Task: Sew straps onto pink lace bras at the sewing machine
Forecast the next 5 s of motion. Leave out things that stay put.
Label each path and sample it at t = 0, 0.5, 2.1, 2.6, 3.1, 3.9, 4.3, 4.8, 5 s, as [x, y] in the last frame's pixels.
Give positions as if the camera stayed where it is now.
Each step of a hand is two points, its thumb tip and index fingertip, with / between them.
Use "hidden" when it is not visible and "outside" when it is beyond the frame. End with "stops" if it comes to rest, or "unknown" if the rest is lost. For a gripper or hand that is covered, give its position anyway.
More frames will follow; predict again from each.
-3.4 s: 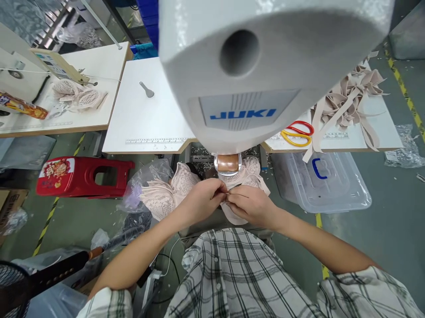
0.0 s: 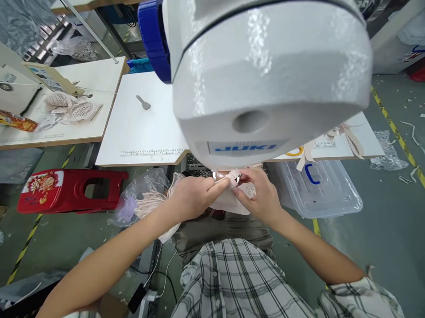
pink lace bra with straps: [234, 195] [242, 193] [241, 190] [239, 202] [192, 224] [218, 207] [222, 209] [229, 211] [231, 211]
left hand: [209, 186]/[224, 181] [220, 185]/[226, 175] [217, 185]/[222, 177] [224, 197]/[224, 199] [171, 196]/[171, 210] [202, 194]/[204, 203] [206, 198]/[210, 205] [208, 193]/[203, 205] [212, 196]/[208, 208]
right hand: [235, 185]/[235, 172] [239, 169]/[233, 172] [234, 167]/[233, 170] [238, 197]/[241, 201] [181, 209]/[183, 213] [206, 204]/[206, 204] [211, 196]/[206, 193] [261, 166]/[250, 162] [287, 146]/[284, 139]

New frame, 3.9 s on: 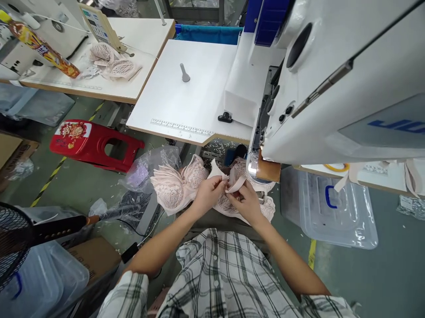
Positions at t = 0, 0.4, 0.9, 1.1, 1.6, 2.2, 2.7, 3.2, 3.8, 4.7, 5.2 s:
pink lace bra with straps: [240, 198] [244, 201] [254, 205] [256, 206] [249, 207] [244, 204] [239, 201] [243, 201] [250, 207] [285, 189] [286, 187]
scissors with red and yellow handles: [335, 167] [335, 167] [335, 167] [331, 161] [276, 214] [267, 207] [253, 202] [264, 206] [343, 157] stops
left hand: [227, 181]/[225, 190] [232, 186]/[233, 193] [236, 181]/[227, 191] [240, 185]/[231, 195] [240, 179]/[238, 191] [237, 177]/[235, 188] [235, 180]/[235, 190] [231, 173]/[231, 180] [232, 179]/[228, 184] [266, 176]/[264, 171] [265, 173]/[260, 173]
right hand: [228, 191]/[227, 191] [236, 186]/[229, 181] [298, 171]/[286, 163] [333, 157]/[331, 149] [276, 221]/[277, 208] [263, 211]/[264, 201] [250, 205]/[251, 194] [263, 211]/[261, 201] [290, 185]/[286, 182] [282, 154]/[285, 154] [284, 146]/[286, 153]

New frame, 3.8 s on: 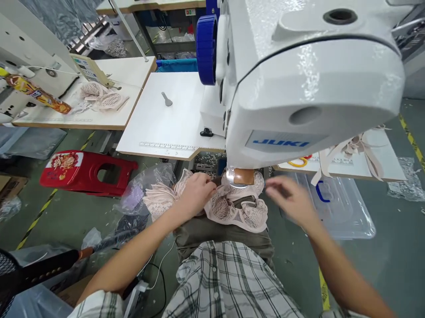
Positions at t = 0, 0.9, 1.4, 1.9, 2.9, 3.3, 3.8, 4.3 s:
pink lace bra with straps: [235, 212] [258, 190] [257, 188] [251, 186] [264, 183] [262, 185] [256, 212] [250, 216]
left hand: [215, 188]/[213, 193] [239, 181]/[240, 177] [239, 178]/[238, 179] [236, 178]/[235, 178] [252, 190]/[255, 187] [238, 189]/[244, 184] [245, 213]/[244, 201] [237, 203]/[238, 206]
right hand: [265, 186]/[263, 184] [251, 160]/[254, 159] [249, 154]/[253, 159] [246, 152]/[245, 153] [256, 153]/[257, 157] [258, 156]/[257, 159] [250, 215]/[249, 216] [247, 222]/[243, 220]

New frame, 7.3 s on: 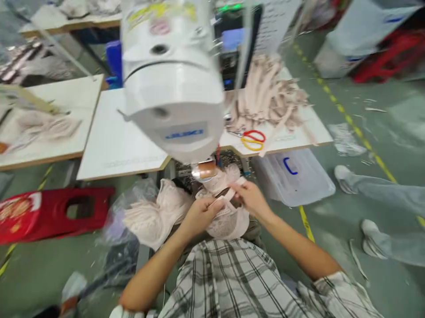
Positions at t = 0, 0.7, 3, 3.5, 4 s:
pink lace bra with straps: [228, 217] [216, 210] [208, 196] [210, 194] [212, 188]
left hand: [221, 202]/[217, 220] [215, 205]/[212, 213] [200, 175]/[209, 170] [198, 178]/[206, 172] [196, 181]/[203, 176]
right hand: [227, 178]/[226, 184] [211, 200]/[209, 204] unknown

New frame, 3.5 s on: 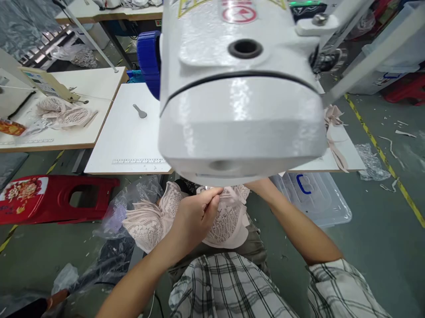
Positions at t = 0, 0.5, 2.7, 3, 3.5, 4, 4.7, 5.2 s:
pink lace bra with straps: [227, 218] [229, 209] [234, 205] [226, 206] [223, 207] [225, 209] [255, 243] [243, 273]
left hand: [215, 196]/[224, 188] [212, 199]/[219, 193] [221, 202]/[220, 187] [200, 189]/[206, 181] [198, 184]/[204, 185] [195, 182]/[199, 182] [222, 210]/[233, 217] [99, 179]/[90, 197]

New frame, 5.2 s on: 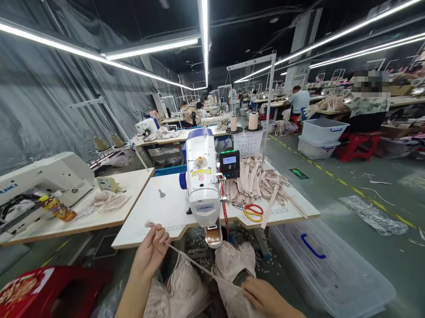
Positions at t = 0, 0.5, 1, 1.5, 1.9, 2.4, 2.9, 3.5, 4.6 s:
pink lace bra with straps: [234, 297] [201, 295] [224, 286] [231, 272] [209, 268] [215, 279] [212, 267] [208, 265] [212, 261]
left hand: [158, 225]/[159, 229] [126, 241]/[126, 245] [221, 273]/[215, 284] unknown
right hand: [242, 291]/[242, 303] [250, 281]/[250, 283] [216, 271]/[218, 280] [227, 247]/[230, 254] [215, 265]/[217, 272] [224, 301]/[224, 285] [228, 262]/[229, 264] [222, 258]/[222, 262] [224, 267]/[224, 273]

